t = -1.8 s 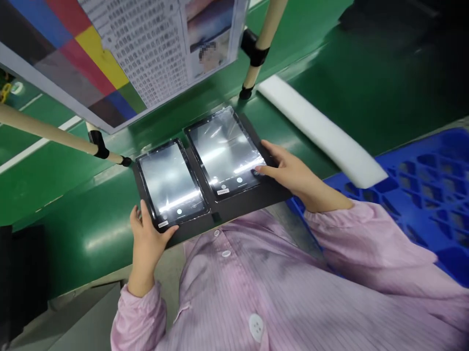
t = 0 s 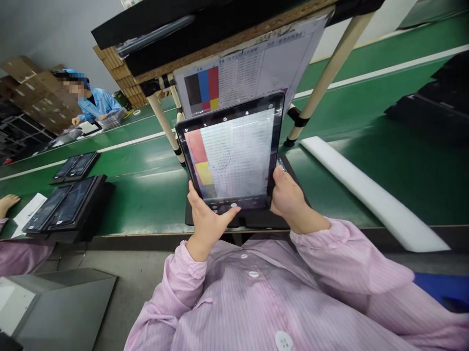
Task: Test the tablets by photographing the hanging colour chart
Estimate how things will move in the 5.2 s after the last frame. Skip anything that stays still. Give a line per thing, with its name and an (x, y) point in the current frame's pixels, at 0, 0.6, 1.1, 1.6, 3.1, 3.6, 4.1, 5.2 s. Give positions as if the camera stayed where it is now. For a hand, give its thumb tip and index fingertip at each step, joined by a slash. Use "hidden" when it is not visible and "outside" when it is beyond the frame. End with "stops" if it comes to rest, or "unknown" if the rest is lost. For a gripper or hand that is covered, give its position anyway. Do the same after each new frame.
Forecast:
black tablet with white sticker: (233, 158) (221, 176) (226, 181) (228, 196) (209, 190) stops
black tablet with white sticker: (281, 166) (281, 166) (281, 166) (281, 166) (271, 179) (267, 170) (238, 150) (245, 162)
left hand: (238, 205)/(189, 181) (184, 192)/(184, 178) (189, 192)/(190, 182) (198, 197)/(198, 191) (264, 190)/(245, 179) (246, 191)/(224, 171) (236, 196)/(193, 169) (201, 178)/(197, 169)
right hand: (274, 164)/(247, 163) (274, 170)/(249, 154) (265, 163)/(260, 130) (263, 160)/(249, 172) (293, 169)/(293, 169) unknown

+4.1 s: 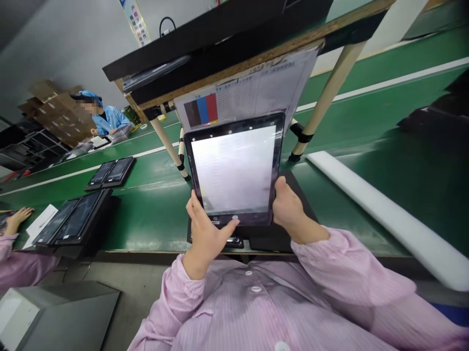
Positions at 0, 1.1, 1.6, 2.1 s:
black tablet with white sticker: (236, 174) (244, 188) (281, 192) (277, 204)
left hand: (236, 219)/(192, 190) (201, 200)/(197, 189) (231, 201)/(223, 192) (251, 223)/(243, 202)
right hand: (276, 174)/(251, 184) (290, 187)/(277, 151) (320, 175)/(306, 145) unknown

